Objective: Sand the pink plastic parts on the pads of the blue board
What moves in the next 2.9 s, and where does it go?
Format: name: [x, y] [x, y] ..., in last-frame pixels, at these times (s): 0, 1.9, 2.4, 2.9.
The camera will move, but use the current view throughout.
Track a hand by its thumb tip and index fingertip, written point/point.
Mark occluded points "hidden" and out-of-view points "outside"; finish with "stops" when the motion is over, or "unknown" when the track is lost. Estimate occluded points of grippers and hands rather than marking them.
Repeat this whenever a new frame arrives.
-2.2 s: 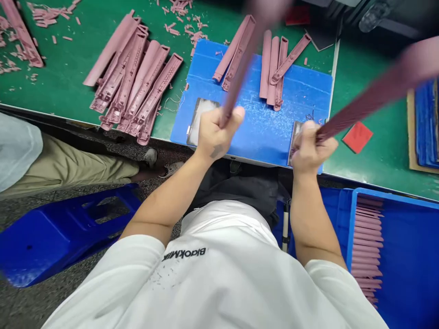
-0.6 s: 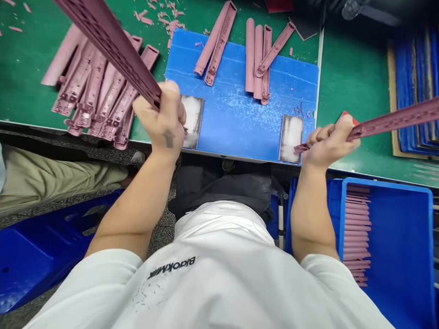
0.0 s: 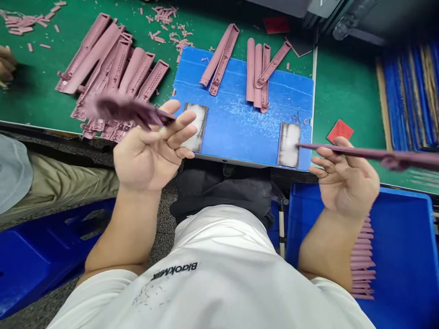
long pink plastic part: [134, 111] [168, 39] [198, 28] [176, 13]
long pink plastic part: [370, 154] [377, 95] [364, 52] [370, 60]
left hand: [172, 125]/[179, 104] [197, 63]/[184, 91] [205, 47]/[193, 66] [190, 46]/[184, 66]
right hand: [337, 163]/[331, 143] [333, 93]/[327, 123] [332, 70]/[323, 97] [349, 74]/[327, 103]

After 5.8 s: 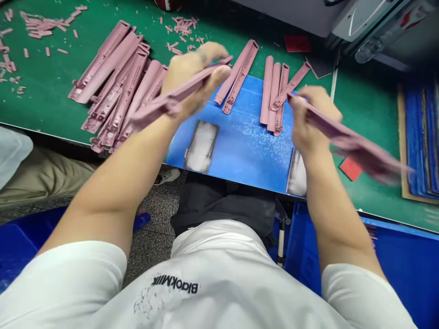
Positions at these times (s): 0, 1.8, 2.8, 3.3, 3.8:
long pink plastic part: [180, 94] [222, 74] stops
long pink plastic part: [346, 139] [248, 85] stops
long pink plastic part: hidden [128, 116] [122, 100] [215, 107] [222, 108]
long pink plastic part: [151, 94] [154, 116] [396, 195] [389, 181] [382, 168]
left hand: [229, 68]/[223, 58] [135, 156]/[142, 149] [175, 126]/[178, 132] [238, 143]/[212, 158] [238, 137]/[213, 160]
right hand: [296, 96]/[284, 104] [155, 109]/[167, 122] [362, 174]/[337, 189] unknown

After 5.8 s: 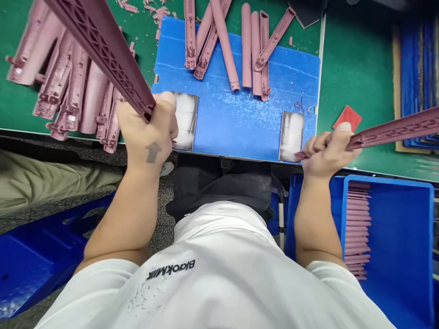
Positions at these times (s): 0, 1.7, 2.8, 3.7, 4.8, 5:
long pink plastic part: [381, 135] [384, 103] [366, 11] [371, 5] outside [361, 70]
right hand: [363, 111]/[336, 143] [360, 69]/[342, 100] [329, 31]/[324, 73] [336, 24]/[327, 68] [380, 45]/[337, 95] [329, 71]/[323, 111]

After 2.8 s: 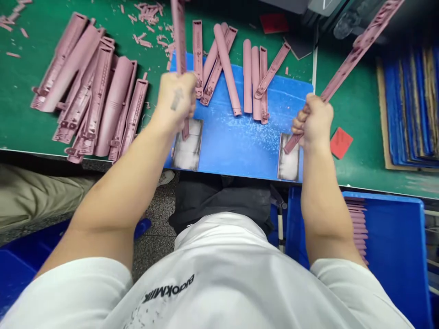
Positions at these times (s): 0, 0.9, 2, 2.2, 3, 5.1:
long pink plastic part: [180, 50] hidden [155, 40] [166, 63] [158, 218] [193, 59]
long pink plastic part: [348, 66] [352, 62] [401, 88] [342, 114] [331, 197] [207, 60]
long pink plastic part: [133, 119] [133, 119] [133, 119] [133, 119] [133, 119] [150, 120]
right hand: [320, 74]/[317, 105] [325, 69]/[319, 101] [361, 96]/[328, 127] [320, 112]/[316, 141] [321, 161]/[302, 165] [141, 108]/[148, 112]

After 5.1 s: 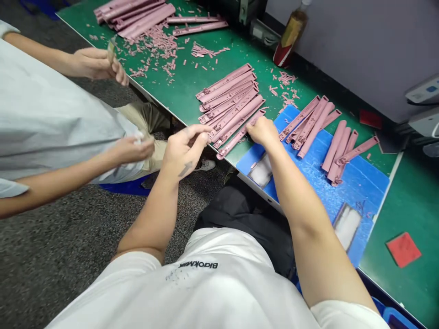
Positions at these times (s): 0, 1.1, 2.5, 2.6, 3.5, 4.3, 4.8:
long pink plastic part: [237, 119] [239, 112] [299, 112] [315, 105] [317, 117] [319, 109] [320, 103]
long pink plastic part: [241, 134] hidden outside outside outside outside outside
left hand: [206, 134]/[211, 130] [234, 123]/[232, 118] [327, 129]/[286, 138] [317, 128]/[280, 137] [312, 134]/[287, 142] unknown

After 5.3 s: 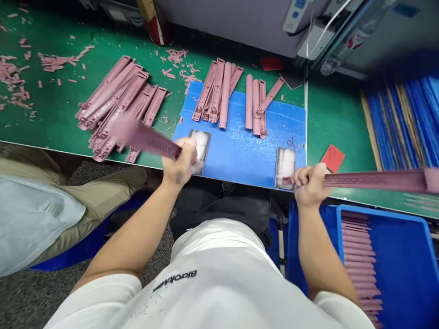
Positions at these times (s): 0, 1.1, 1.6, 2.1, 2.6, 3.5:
long pink plastic part: hidden [186, 85] [159, 96] [164, 126] [169, 158] [174, 52]
long pink plastic part: [364, 180] [342, 126] [353, 159] [353, 180] [306, 186] [327, 131]
right hand: [322, 142]/[310, 163] [316, 140]/[307, 159] [313, 169]/[304, 184] [308, 184]/[304, 189] [311, 183]/[308, 174] [337, 119]/[328, 143]

